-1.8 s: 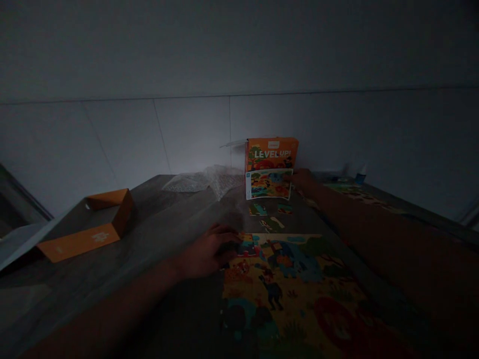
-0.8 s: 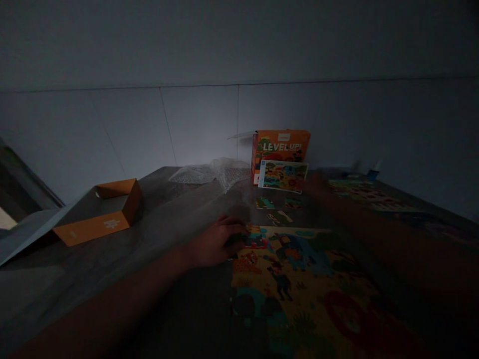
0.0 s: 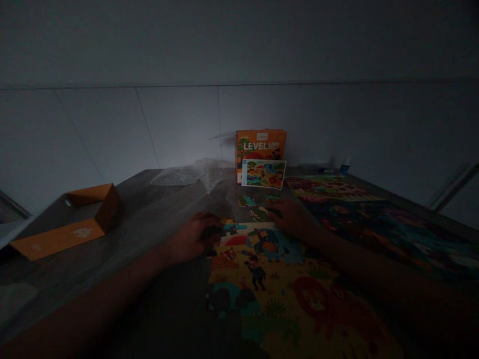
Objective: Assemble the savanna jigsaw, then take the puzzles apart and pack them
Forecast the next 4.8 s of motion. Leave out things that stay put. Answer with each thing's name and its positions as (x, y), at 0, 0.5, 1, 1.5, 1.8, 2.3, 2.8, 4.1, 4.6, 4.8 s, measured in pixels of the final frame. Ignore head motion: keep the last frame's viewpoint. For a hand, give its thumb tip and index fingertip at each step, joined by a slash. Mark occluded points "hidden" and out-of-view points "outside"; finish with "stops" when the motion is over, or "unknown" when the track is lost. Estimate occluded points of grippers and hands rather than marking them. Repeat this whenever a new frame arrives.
yellow and blue puzzle piece: (227, 225) (221, 223) (224, 219) (217, 213) (219, 220) (221, 222) (221, 223) (217, 214) (220, 220) (220, 220)
left hand: (218, 235)/(224, 229) (217, 233)/(220, 224) (217, 234)/(226, 218) (209, 217)/(214, 210) (214, 219)/(217, 216) (215, 222)/(216, 221) (215, 223)/(216, 222) (211, 216)/(210, 214) (213, 223)/(214, 217) (213, 224)/(214, 218)
right hand: (269, 213)/(265, 209) (261, 219)/(254, 215) (270, 211)/(264, 210) (290, 210)/(279, 200) (292, 209)/(281, 198) (289, 208)/(278, 203) (288, 207)/(276, 206) (287, 208)/(276, 207) stops

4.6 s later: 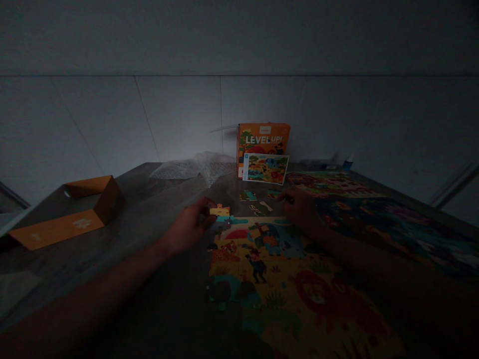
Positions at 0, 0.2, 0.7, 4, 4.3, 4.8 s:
right hand: (289, 203)/(278, 202) (286, 202)/(275, 200) (303, 225)/(299, 228) (321, 198)/(315, 202) (329, 214)/(327, 214) (323, 219)/(318, 219)

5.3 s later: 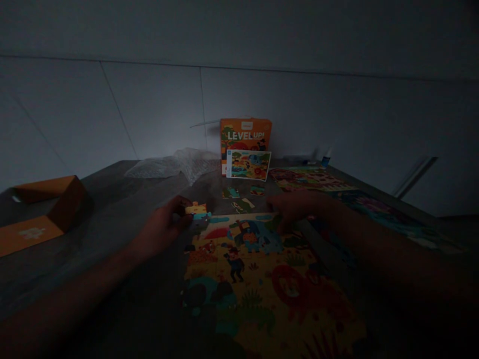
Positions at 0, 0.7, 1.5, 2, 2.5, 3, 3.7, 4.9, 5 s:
yellow and blue puzzle piece: (198, 210) (193, 210) (196, 211) (197, 211) (198, 211) (197, 212) (203, 217) (206, 232) (206, 231)
left hand: (191, 215)/(191, 210) (189, 214)/(188, 208) (191, 215)/(189, 209) (191, 214)/(189, 209) (192, 215)/(189, 209) (193, 216)/(193, 210) (197, 221)/(200, 216) (205, 238)/(210, 230) (207, 243)/(212, 231)
right hand: (281, 236)/(269, 217) (280, 230)/(269, 216) (284, 230)/(286, 232) (293, 229)/(286, 215) (293, 232)/(287, 218) (260, 247)/(255, 224) (249, 244)/(245, 226) (261, 200)/(259, 196) (262, 200)/(258, 194)

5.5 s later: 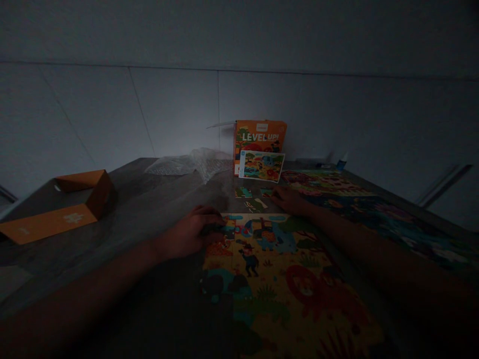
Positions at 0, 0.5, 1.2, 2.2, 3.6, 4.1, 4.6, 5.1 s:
dark green puzzle piece: (269, 193) (260, 217) (224, 311) (217, 317) hidden hidden hidden hidden
teal and green puzzle piece: (244, 192) (244, 192) (244, 192) (244, 192) (243, 191) (230, 228) (221, 280) (212, 306)
left hand: (223, 236)/(227, 227) (224, 231)/(227, 223) (214, 293)/(210, 284) (198, 332)/(194, 305) (223, 238)/(230, 225) (221, 238)/(229, 227) (221, 267)/(215, 267) (209, 293)/(194, 293)

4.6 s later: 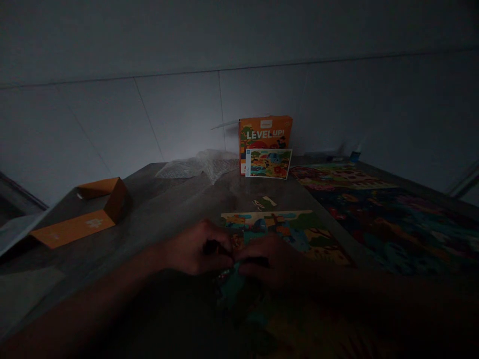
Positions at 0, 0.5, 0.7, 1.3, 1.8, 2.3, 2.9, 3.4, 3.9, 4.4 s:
teal and green puzzle piece: (232, 281) (224, 307) (222, 312) (224, 315) (224, 317) (225, 314) (234, 289) stops
savanna jigsaw puzzle: (280, 262) (280, 262) (280, 262) (280, 262) (280, 262) (280, 262) (281, 256) (284, 237) (281, 226) (280, 237)
left hand: (232, 268)/(226, 268) (221, 294)/(206, 294) (218, 298)/(202, 297) (208, 327)/(197, 305) (211, 325)/(196, 305) (205, 335)/(192, 311) (205, 315)/(196, 305) (224, 283)/(208, 282) (228, 269)/(215, 273) (222, 283)/(217, 281)
right hand: (240, 272)/(234, 273) (237, 303)/(246, 296) (240, 308)/(245, 297) (239, 306)/(236, 300) (241, 303)/(234, 303) (245, 303)/(243, 302) (244, 329)/(249, 325) (249, 307)/(255, 296) (277, 243)/(276, 239) (288, 215)/(288, 203)

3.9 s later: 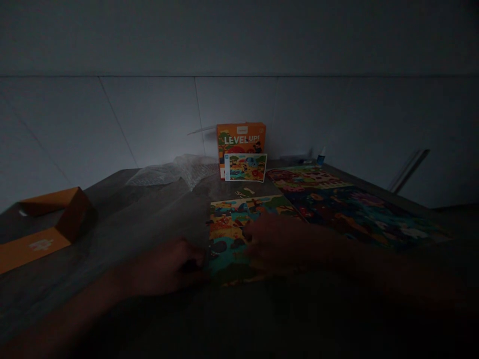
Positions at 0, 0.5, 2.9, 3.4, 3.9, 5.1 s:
savanna jigsaw puzzle: (257, 227) (259, 238) (253, 245) (254, 243) (253, 252) (253, 252)
left hand: (204, 277)/(191, 283) (197, 294)/(192, 292) (209, 244)/(216, 226) (209, 245)/(216, 226) (211, 244)/(216, 230) (210, 242)/(206, 211)
right hand: (252, 245)/(252, 241) (264, 216)/(265, 204) (215, 322)/(202, 299) unknown

